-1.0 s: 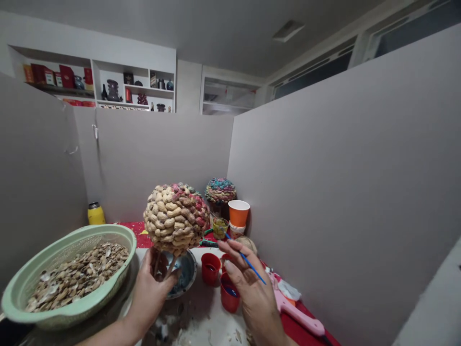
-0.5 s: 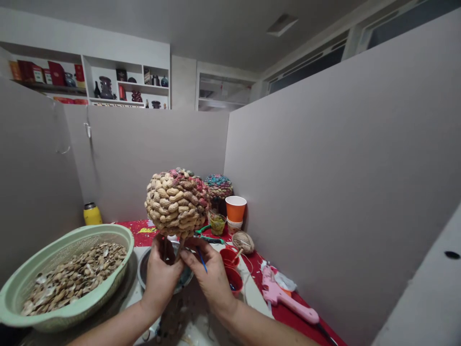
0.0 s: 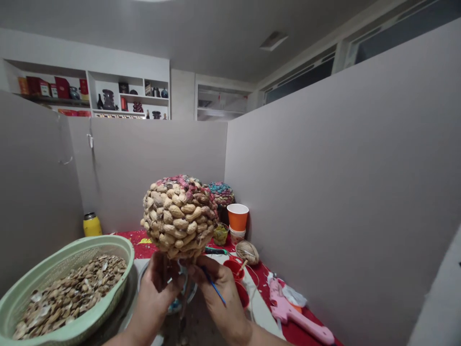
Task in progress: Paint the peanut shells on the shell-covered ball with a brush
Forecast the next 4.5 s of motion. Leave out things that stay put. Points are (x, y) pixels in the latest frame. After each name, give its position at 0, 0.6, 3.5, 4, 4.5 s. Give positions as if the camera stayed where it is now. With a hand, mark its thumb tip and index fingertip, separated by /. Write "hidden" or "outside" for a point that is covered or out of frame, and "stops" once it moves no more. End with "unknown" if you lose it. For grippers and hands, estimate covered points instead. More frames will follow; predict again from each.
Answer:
peanut-shell ball with pink patches: (179, 218) (165, 237) (145, 275) (146, 276) (154, 275)
blue paintbrush: (212, 284) (214, 298) (244, 265) (246, 263) (252, 254)
left hand: (186, 273)/(178, 260) (185, 311)/(199, 307) (165, 315)/outside (168, 321)/(168, 338) (172, 320)/outside
right hand: (186, 268)/(178, 262) (192, 290)/(177, 285) (241, 260)/(241, 269) (243, 260)/(243, 266) (249, 248)/(251, 255)

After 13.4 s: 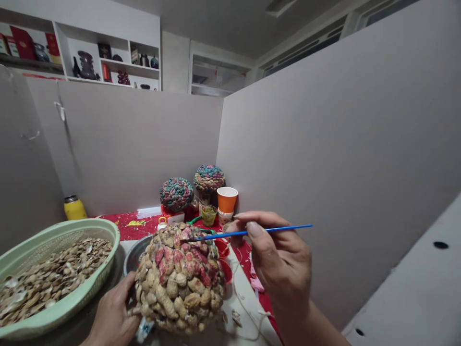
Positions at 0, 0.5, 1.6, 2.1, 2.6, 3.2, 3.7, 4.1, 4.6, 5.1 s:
peanut-shell ball with pink patches: (179, 279) (178, 278) (172, 263) (151, 249) (158, 248) (145, 252) (131, 263) (139, 260) (149, 257) (156, 258)
blue paintbrush: (246, 233) (244, 237) (284, 273) (340, 283) (278, 245) (247, 230) (254, 232) (249, 243) (239, 251) (231, 259)
left hand: (138, 303)/(145, 283) (140, 301)/(146, 283) (142, 293)/(149, 273) (144, 289)/(144, 293) (155, 296)/(151, 276) (154, 302)/(152, 282) (151, 304)/(151, 284) unknown
right hand: (251, 228)/(240, 223) (250, 224)/(238, 222) (281, 270)/(270, 259) (325, 275)/(321, 269) (280, 242)/(269, 245) (251, 227)/(245, 229) (255, 224)/(252, 231) (248, 236)/(248, 245) (238, 242)/(239, 252) (227, 248)/(229, 259)

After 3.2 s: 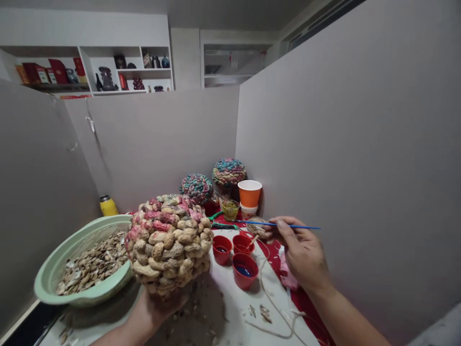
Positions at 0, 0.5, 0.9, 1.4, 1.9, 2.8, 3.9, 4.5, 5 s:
peanut-shell ball with pink patches: (169, 244) (158, 254) (165, 251) (173, 248) (180, 250) (172, 248) (190, 252) stops
blue paintbrush: (272, 224) (282, 226) (276, 238) (264, 245) (256, 253) (251, 249) (285, 226) (253, 221) (252, 226)
right hand: (277, 221)/(270, 223) (281, 217)/(279, 225) (273, 230)/(275, 239) (262, 236)/(265, 246) (252, 242)/(254, 254) (247, 247)/(254, 256) (294, 216)/(297, 222) (260, 212)/(257, 218) (256, 219)/(253, 225)

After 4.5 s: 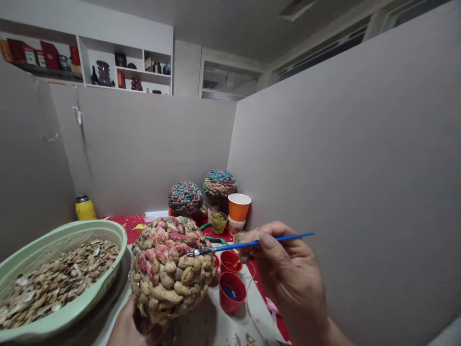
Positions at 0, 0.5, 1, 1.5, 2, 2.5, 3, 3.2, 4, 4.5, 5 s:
blue paintbrush: (252, 243) (250, 248) (264, 257) (276, 253) (273, 252) (276, 255) (287, 257) (287, 260) (275, 269) (274, 269) (287, 280)
left hand: (166, 311)/(166, 288) (168, 316)/(167, 290) (166, 314)/(168, 304) (165, 316)/(168, 306) (165, 316)/(163, 307) (167, 321)/(163, 309) (165, 316)/(164, 299) (166, 317)/(164, 297) (166, 323)/(160, 303) (170, 314)/(163, 295) (172, 318)/(163, 300)
right hand: (262, 234)/(256, 239) (256, 241)/(250, 246) (258, 254)/(255, 256) (270, 253)/(266, 250) (269, 253)/(263, 248) (266, 254)/(262, 250) (274, 254)/(272, 249) (272, 260)/(274, 253) (255, 273)/(259, 262) (256, 272)/(261, 261) (265, 280)/(270, 269)

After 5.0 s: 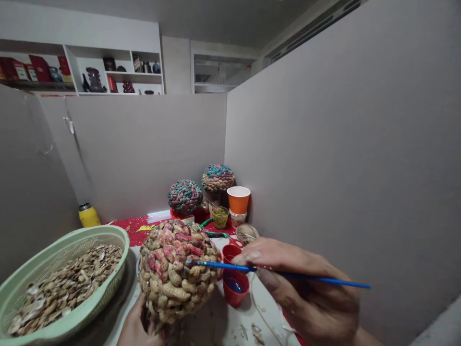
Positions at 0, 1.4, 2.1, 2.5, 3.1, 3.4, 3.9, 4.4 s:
peanut-shell ball with pink patches: (179, 269) (172, 267) (170, 264) (174, 266) (178, 268) (181, 268) stops
blue paintbrush: (272, 273) (293, 235) (250, 275) (252, 272) (284, 253) (252, 239) (233, 233) (241, 247)
left hand: (176, 316)/(167, 299) (167, 312)/(164, 301) (170, 315)/(163, 308) (167, 317)/(165, 301) (170, 316)/(166, 303) (173, 319)/(167, 306) (176, 315)/(168, 290) (179, 322)/(170, 290)
right hand: (254, 273)/(253, 263) (287, 227)/(285, 224) (246, 272)/(238, 272) (245, 271)/(242, 278) (285, 243)/(283, 247) (258, 229)/(255, 228) (235, 223)/(232, 223) (239, 244)/(236, 236)

